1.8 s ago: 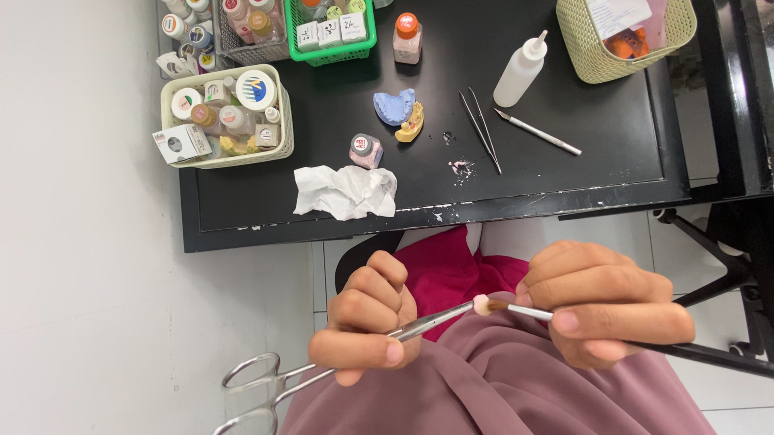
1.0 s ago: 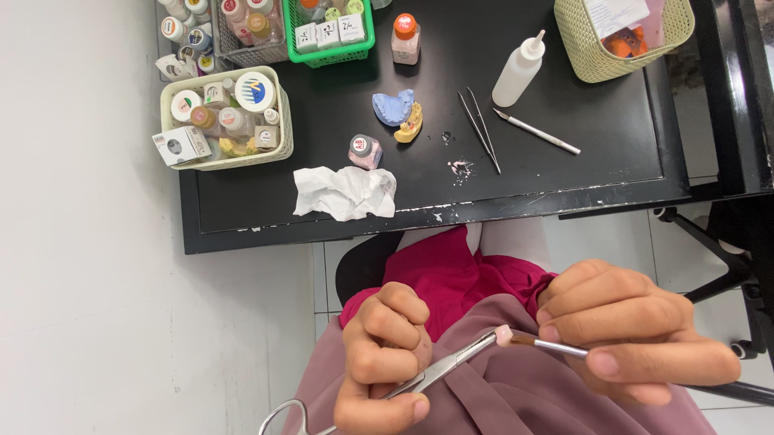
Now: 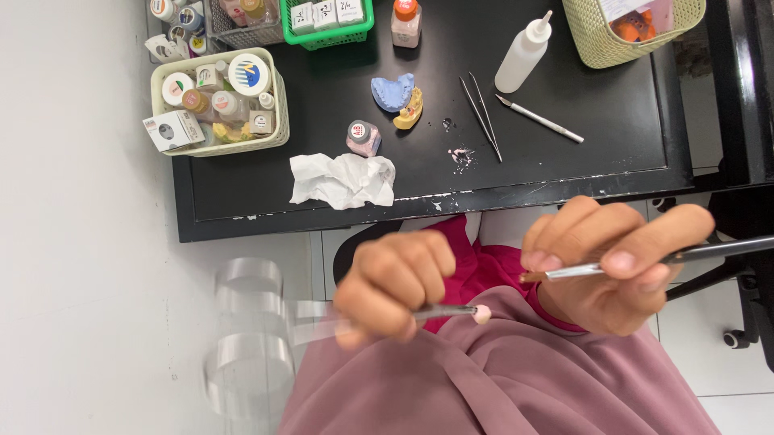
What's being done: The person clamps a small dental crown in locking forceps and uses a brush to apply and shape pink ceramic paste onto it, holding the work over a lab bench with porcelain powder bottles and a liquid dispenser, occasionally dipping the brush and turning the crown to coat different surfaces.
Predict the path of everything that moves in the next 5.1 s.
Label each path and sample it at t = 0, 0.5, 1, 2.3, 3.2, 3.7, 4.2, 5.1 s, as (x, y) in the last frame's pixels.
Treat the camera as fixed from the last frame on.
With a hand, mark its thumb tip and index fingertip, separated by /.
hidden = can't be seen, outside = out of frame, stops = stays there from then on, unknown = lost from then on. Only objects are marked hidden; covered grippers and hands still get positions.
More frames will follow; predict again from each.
steel locking forceps with dental crown: (357, 324) (390, 224) (427, 327) (461, 333) (466, 329) (466, 329) (467, 327) (472, 327)
black-handled ceramic brush: (659, 259) (575, 230) (526, 240) (575, 327) (578, 319) stops
left hand: (347, 341)/(413, 333) (376, 241)/(417, 244) (412, 369)/(462, 332) (506, 309)/(487, 349) (509, 307)/(491, 345) (508, 305)/(492, 345) (508, 308)/(494, 343) (505, 301)/(493, 337)
right hand: (664, 272)/(620, 253) (522, 228)/(521, 214) (509, 301)/(489, 259) (534, 279)/(581, 291) (540, 273)/(592, 274) stops

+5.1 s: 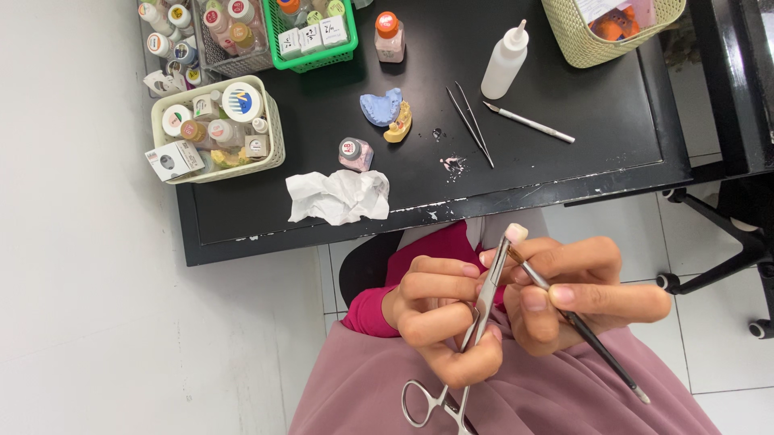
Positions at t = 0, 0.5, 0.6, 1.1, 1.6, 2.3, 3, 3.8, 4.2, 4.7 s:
steel locking forceps with dental crown: (472, 336) (471, 335) (469, 334) (443, 324) (397, 293) (314, 241) (400, 94) (369, 85) (435, 106) (459, 131)
black-handled ceramic brush: (577, 323) (577, 321) (575, 319) (569, 326) (585, 333) (549, 204) (501, 211) (530, 198) (636, 219) (617, 247)
left hand: (504, 308)/(492, 345) (500, 310)/(491, 344) (496, 320)/(487, 344) (453, 363)/(462, 326) (410, 324)/(424, 281) (319, 257)/(346, 228) (395, 102)/(433, 153) (370, 100)/(413, 151) (414, 120)/(434, 184) (433, 146)/(449, 201)
right hand: (534, 277)/(583, 281) (535, 275)/(584, 277) (533, 278)/(581, 279) (526, 277)/(572, 280) (548, 296)/(595, 295) (502, 168)/(519, 167) (464, 178)/(474, 178) (486, 174)/(492, 167) (571, 249)/(568, 224) (542, 280)/(537, 247)

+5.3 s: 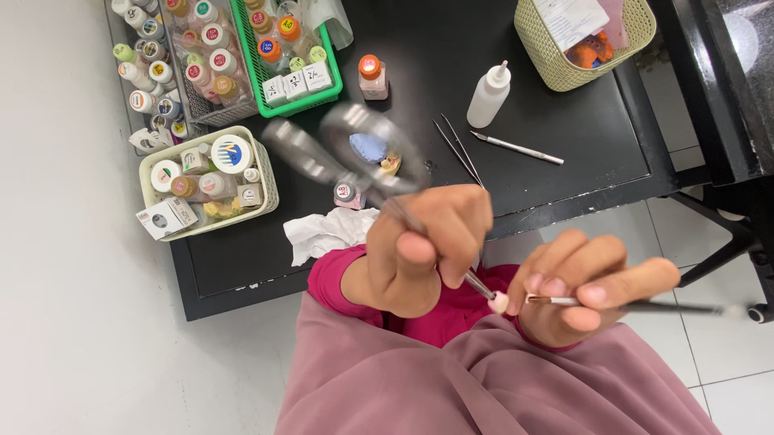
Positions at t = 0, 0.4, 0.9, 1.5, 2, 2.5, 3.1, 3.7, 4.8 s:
steel locking forceps with dental crown: (411, 217) (388, 280) (369, 290) (368, 303) (375, 302) (379, 289) (379, 282) (385, 280) (389, 266)
black-handled ceramic brush: (631, 306) (593, 331) (595, 336) (599, 337) (599, 339) (593, 341) (591, 341) (587, 342) (582, 346)
left hand: (418, 252)/(457, 274) (439, 290)/(453, 303) (409, 308)/(448, 308) (390, 329)/(451, 313) (403, 329)/(453, 311) (433, 297)/(453, 305) (458, 276)/(449, 304) (457, 282)/(454, 304) (443, 306)/(444, 304)
right hand: (584, 322)/(593, 284) (541, 314)/(581, 301) (534, 314)/(577, 304) (540, 311)/(587, 301) (539, 312)/(586, 302) (527, 316)/(577, 306) (525, 316)/(576, 307) (509, 314)/(562, 307) (507, 317)/(559, 313)

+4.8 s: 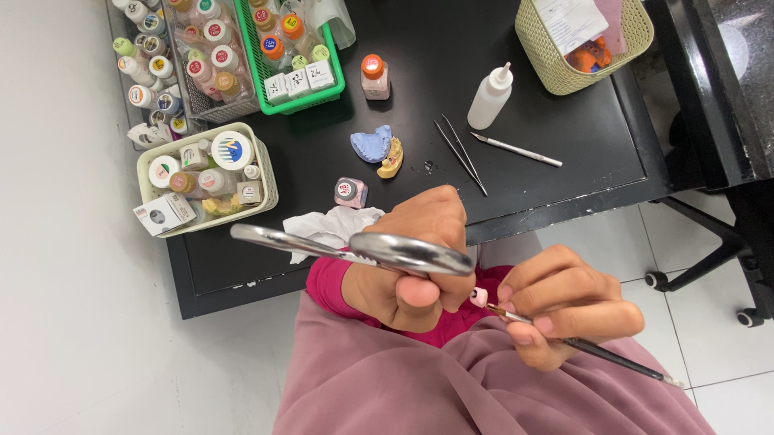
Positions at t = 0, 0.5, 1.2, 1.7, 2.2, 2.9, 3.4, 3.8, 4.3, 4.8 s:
steel locking forceps with dental crown: (393, 262) (392, 257) (393, 246) (392, 244) (391, 242) (380, 247) (379, 248) (377, 252) (357, 337) (352, 350)
left hand: (449, 301)/(447, 301) (442, 291)/(457, 301) (446, 284)/(450, 294) (438, 276)/(453, 287) (432, 276)/(451, 285) (414, 287)/(445, 290) (408, 290)/(441, 291) (405, 290)/(437, 294) (371, 366)/(439, 334) (351, 379)/(428, 344)
right hand: (508, 316)/(559, 312) (507, 317)/(557, 315) (506, 318)/(556, 316) (501, 319)/(549, 319) (506, 314)/(554, 315) (510, 323)/(557, 320) (509, 321)/(555, 316) (507, 321)/(554, 317) (525, 329)/(570, 325) (514, 330)/(564, 327)

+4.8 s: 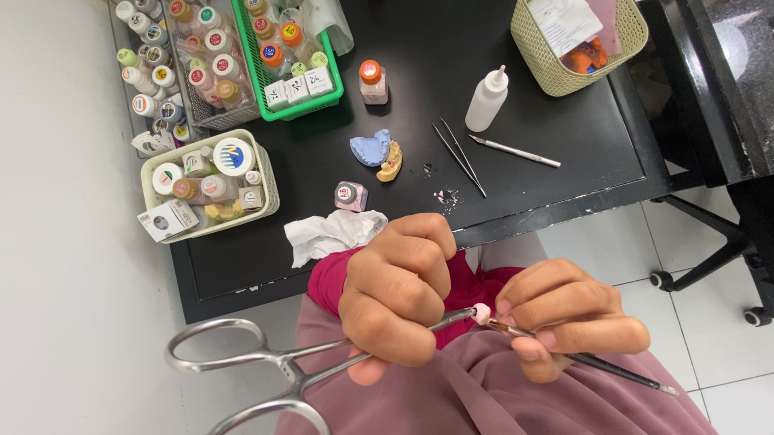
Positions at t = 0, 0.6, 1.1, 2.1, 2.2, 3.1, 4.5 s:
steel locking forceps with dental crown: (351, 350) (350, 354) (355, 309) (375, 237) (376, 233) (383, 209) (420, 195)
black-handled ceramic brush: (580, 356) (575, 353) (578, 352) (574, 351) (571, 348) (577, 351) (573, 343)
left hand: (350, 378)/(427, 343) (350, 384)/(424, 346) (358, 332)/(423, 315) (393, 264)/(433, 277) (393, 261)/(433, 274) (397, 233)/(435, 256) (434, 200)/(457, 216)
right hand: (514, 330)/(563, 326) (510, 324)/(558, 321) (517, 327)/(565, 320) (513, 322)/(558, 315) (505, 321)/(554, 314) (512, 317)/(561, 313) (512, 313)/(551, 307)

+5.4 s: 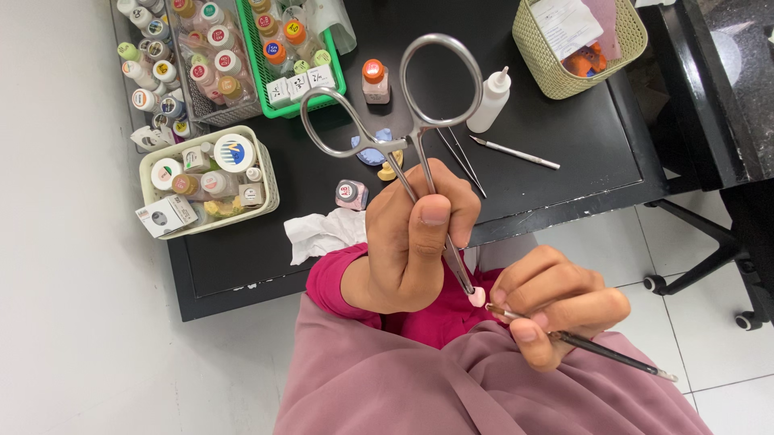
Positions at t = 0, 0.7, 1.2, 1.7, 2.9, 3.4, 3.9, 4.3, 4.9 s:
steel locking forceps with dental crown: (423, 193) (427, 188) (456, 170) (455, 174) (455, 175) (458, 177) (436, 177) (445, 174) (455, 176)
black-handled ceramic brush: (578, 342) (585, 347) (598, 353) (576, 354) (573, 351) (571, 352) (583, 356) (584, 355) (572, 349)
left hand: (432, 202)/(459, 218) (428, 198)/(460, 219) (442, 160)/(461, 219) (445, 179)/(472, 221) (446, 182)/(473, 224) (449, 179)/(473, 220) (429, 185)/(453, 225) (440, 183)/(467, 215) (447, 186)/(475, 226)
right hand: (517, 312)/(556, 305) (517, 320)/(552, 317) (539, 329)/(582, 324) (508, 327)/(562, 325) (502, 328)/(553, 320) (502, 325)/(547, 320) (523, 333)/(571, 329) (522, 323)/(568, 321) (504, 322)/(552, 315)

